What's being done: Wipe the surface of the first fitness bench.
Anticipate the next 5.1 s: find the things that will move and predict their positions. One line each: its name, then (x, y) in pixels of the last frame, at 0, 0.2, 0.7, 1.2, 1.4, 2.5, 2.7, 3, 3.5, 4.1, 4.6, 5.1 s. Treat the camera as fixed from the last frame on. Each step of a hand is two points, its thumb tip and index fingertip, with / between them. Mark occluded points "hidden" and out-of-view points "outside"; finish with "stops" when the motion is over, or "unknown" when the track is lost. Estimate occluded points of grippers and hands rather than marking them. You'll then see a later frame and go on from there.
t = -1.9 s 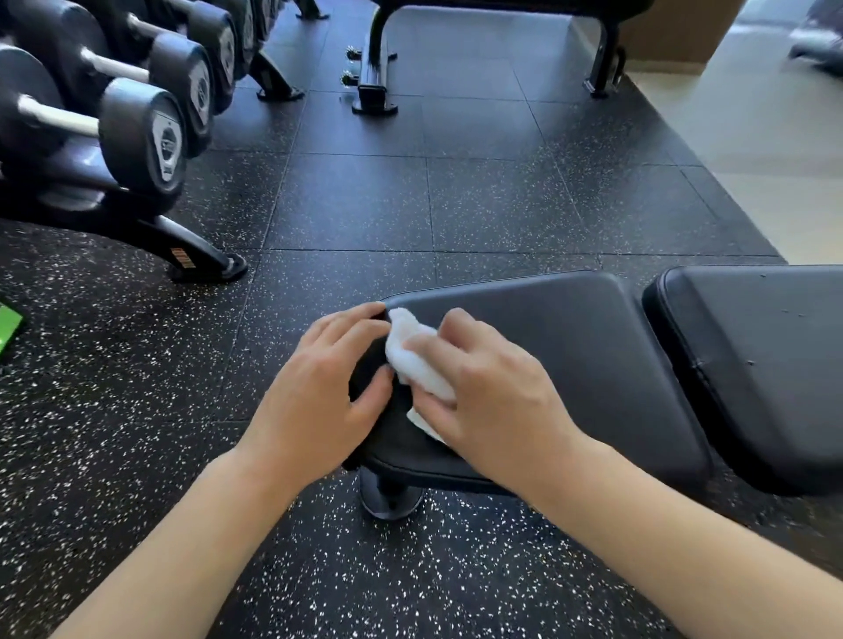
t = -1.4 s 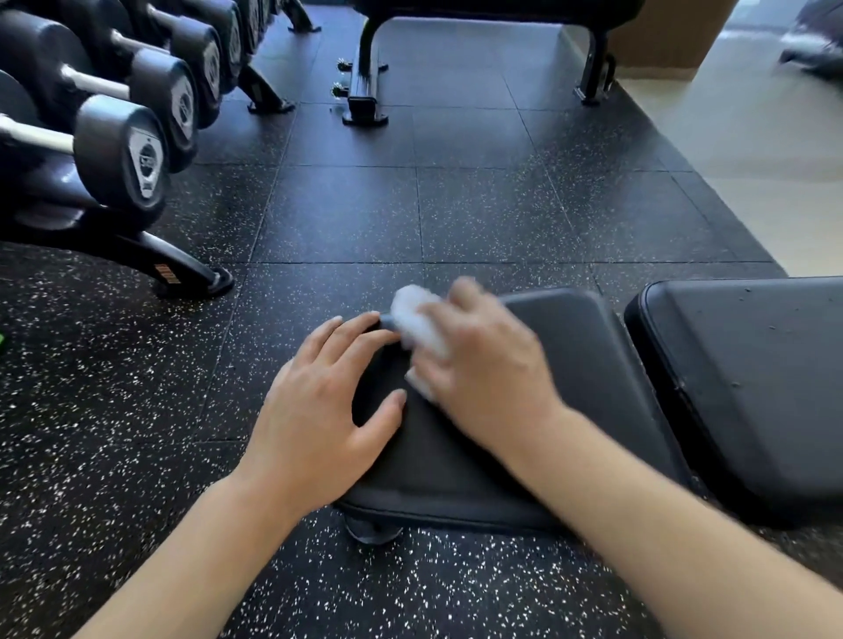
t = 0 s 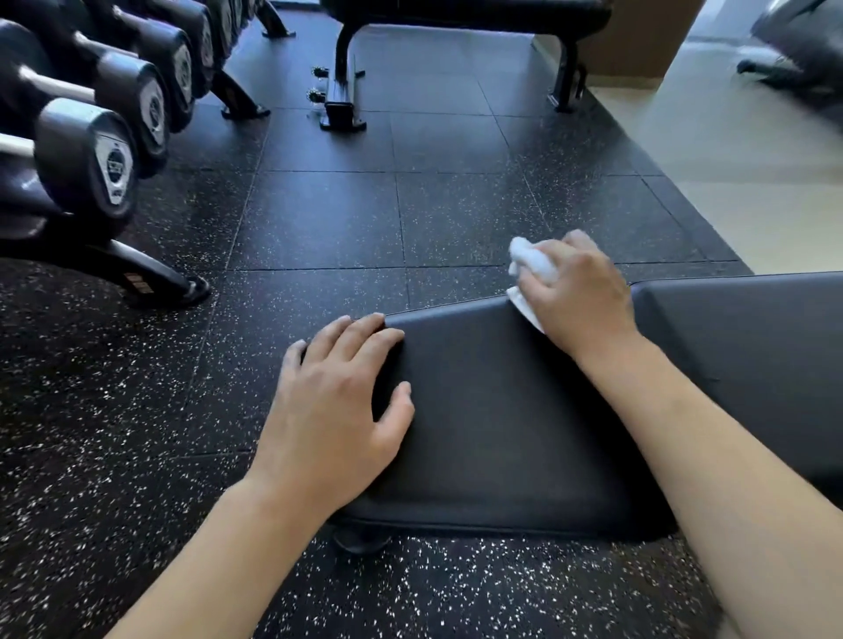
white cleaning cloth: (532, 270) (540, 271) (593, 353) (599, 334) (607, 387) (406, 301) (497, 285) (471, 291) (524, 282) (478, 292) (400, 300) (421, 307)
left hand: (404, 385)/(396, 338) (451, 390)/(447, 340) (508, 380)/(497, 335) (485, 371)/(481, 331) (478, 393)/(479, 340) (408, 360)/(361, 327) (407, 364)/(359, 326) (406, 365)/(357, 329) (407, 367)/(358, 328) (407, 366)/(354, 328) (409, 362)/(363, 334) (392, 484)/(365, 414)
right hand: (515, 274)/(522, 270) (527, 274)/(532, 274) (590, 363)/(581, 337) (592, 340)/(593, 305) (605, 407)/(595, 363) (392, 293)/(409, 307) (490, 281)/(496, 287) (464, 286)/(479, 296) (516, 274)/(522, 288) (467, 285)/(480, 299) (386, 290)/(415, 305) (406, 299)/(425, 310)

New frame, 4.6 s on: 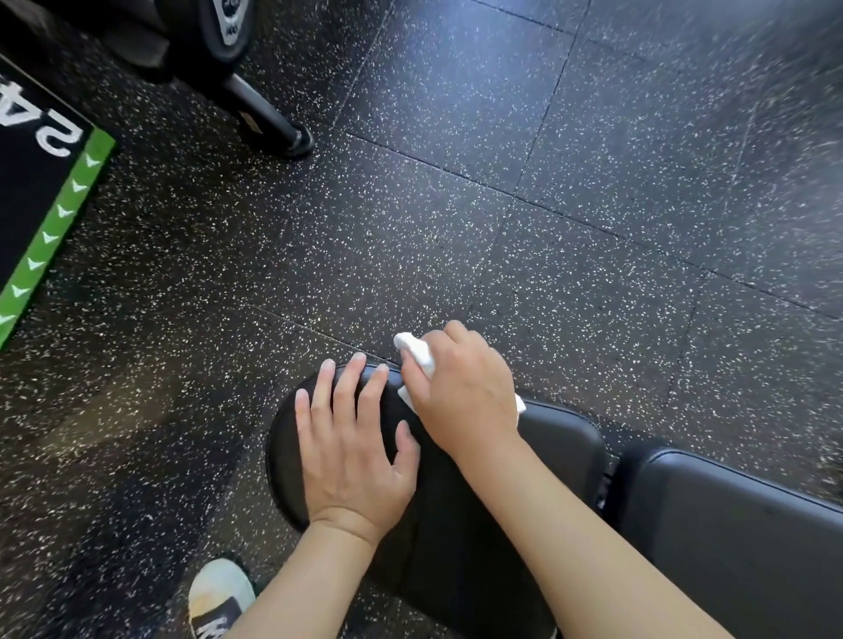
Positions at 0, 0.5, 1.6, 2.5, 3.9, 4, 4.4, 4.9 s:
white cleaning cloth: (419, 358) (436, 373) (270, 414) (390, 500) (495, 433) (533, 412) (550, 496) (579, 465)
left hand: (395, 425)/(373, 374) (332, 520)/(339, 455) (337, 579)/(357, 521) (305, 521)/(308, 464) (384, 439)/(410, 388) (449, 435)/(471, 383) (486, 435)/(501, 382) (488, 442)/(514, 389)
right hand: (408, 345)/(432, 365) (422, 363)/(441, 370) (240, 410)/(271, 403) (400, 514)/(398, 483) (476, 453)/(510, 425) (522, 431)/(554, 405) (538, 512)/(566, 491) (561, 458)/(593, 468)

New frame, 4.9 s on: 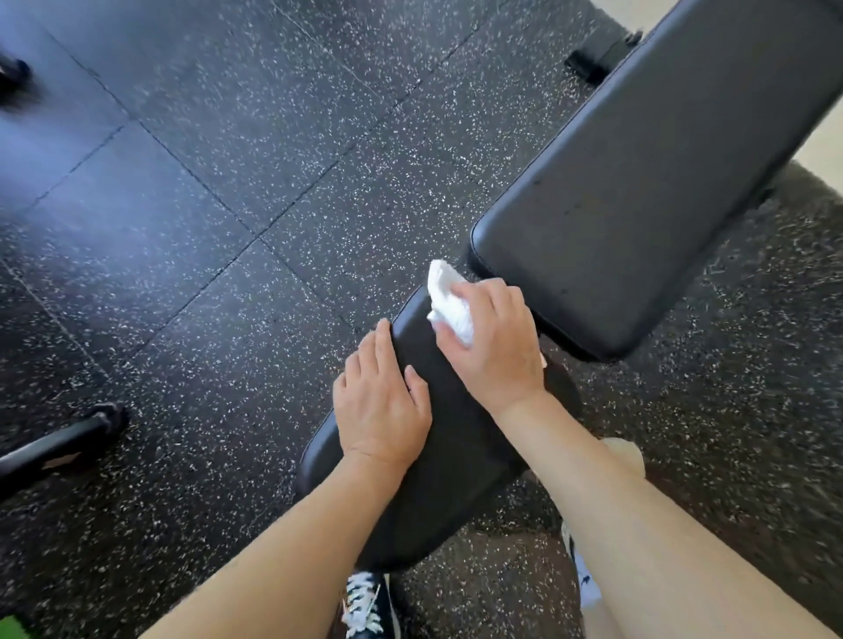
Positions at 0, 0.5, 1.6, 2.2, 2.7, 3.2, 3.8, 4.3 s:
white cleaning cloth: (452, 304) (507, 431) (593, 401) (581, 432) (485, 517) (465, 535) (591, 413) (559, 427)
left hand: (408, 369)/(381, 327) (473, 390)/(490, 343) (500, 391)/(517, 348) (502, 392)/(516, 347) (499, 392)/(514, 349) (500, 391)/(512, 356) (501, 387)/(518, 351) (503, 389)/(515, 346)
right hand: (440, 317)/(460, 294) (499, 449)/(516, 430) (584, 397)/(596, 400) (574, 423)/(577, 433) (475, 511)/(485, 509) (450, 532)/(463, 533) (579, 408)/(586, 416) (544, 430)/(562, 430)

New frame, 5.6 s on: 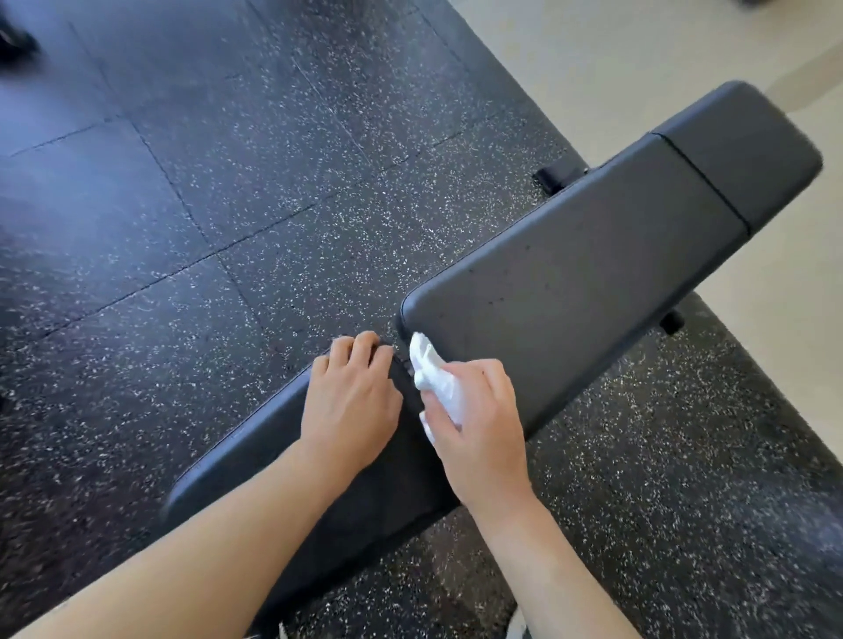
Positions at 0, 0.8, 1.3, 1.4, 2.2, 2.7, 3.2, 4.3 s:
white cleaning cloth: (436, 379) (410, 333) (478, 388) (467, 372) (446, 309) (490, 389) (437, 305) (541, 374)
left hand: (382, 387)/(381, 366) (381, 353)/(375, 350) stops
right hand: (430, 393)/(431, 375) (407, 339)/(413, 321) (479, 403)/(481, 378) (465, 384)/(469, 364) (439, 310)/(448, 303) (488, 397)/(487, 379) (438, 309)/(443, 298) (540, 370)/(536, 361)

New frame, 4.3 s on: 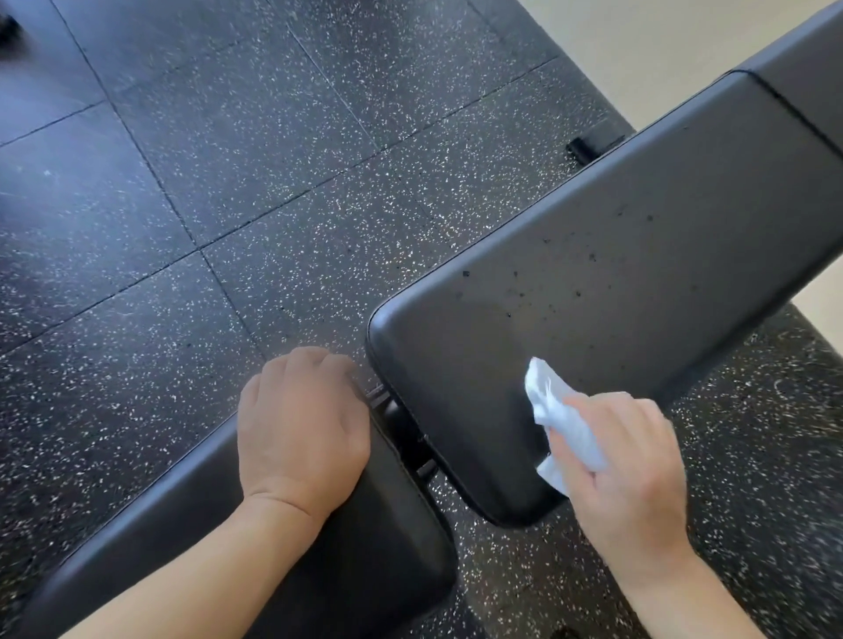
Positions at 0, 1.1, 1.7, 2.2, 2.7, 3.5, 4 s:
white cleaning cloth: (564, 422) (430, 399) (470, 384) (528, 356) (430, 280) (412, 275) (456, 219)
left hand: (339, 391)/(340, 375) (339, 389)/(355, 360) (407, 328)/(382, 298) stops
right hand: (563, 417)/(558, 399) (440, 415)/(448, 397) (473, 391)/(487, 385) (537, 372)/(541, 351) (428, 278)/(447, 275) (400, 252)/(429, 262) (452, 207)/(471, 215)

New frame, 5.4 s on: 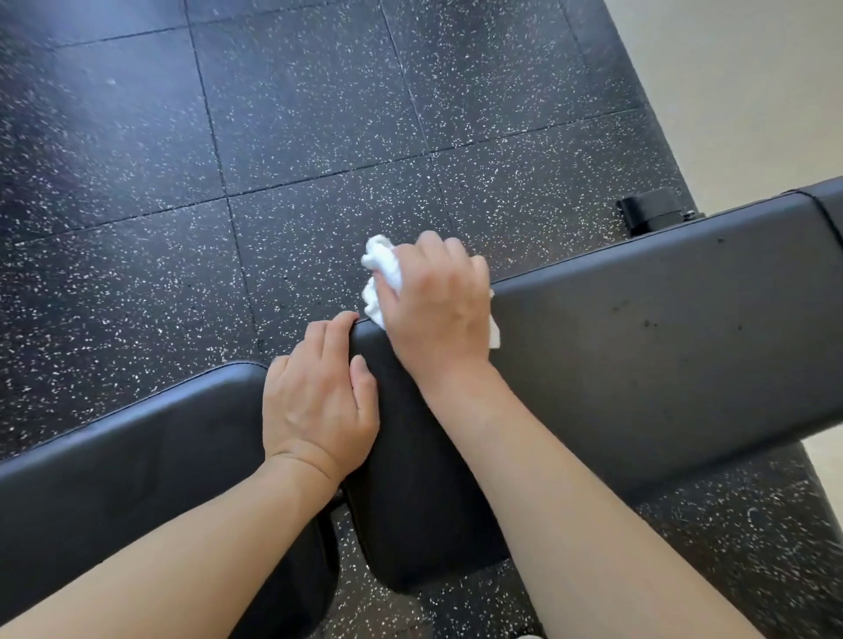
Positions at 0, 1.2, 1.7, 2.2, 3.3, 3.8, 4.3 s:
white cleaning cloth: (386, 274) (408, 430) (541, 433) (330, 363) (485, 451) (527, 401) (646, 402)
left hand: (359, 360)/(349, 325) (326, 432)/(315, 359) (325, 430)/(312, 355) (304, 434)/(299, 376) (461, 404)/(471, 346) (480, 381)/(482, 319) (478, 383)/(479, 320)
right hand: (390, 264)/(405, 272) (401, 429)/(428, 417) (532, 429)/(552, 401) (327, 359)/(343, 338) (484, 442)/(494, 416) (525, 403)/(541, 389) (639, 397)/(658, 383)

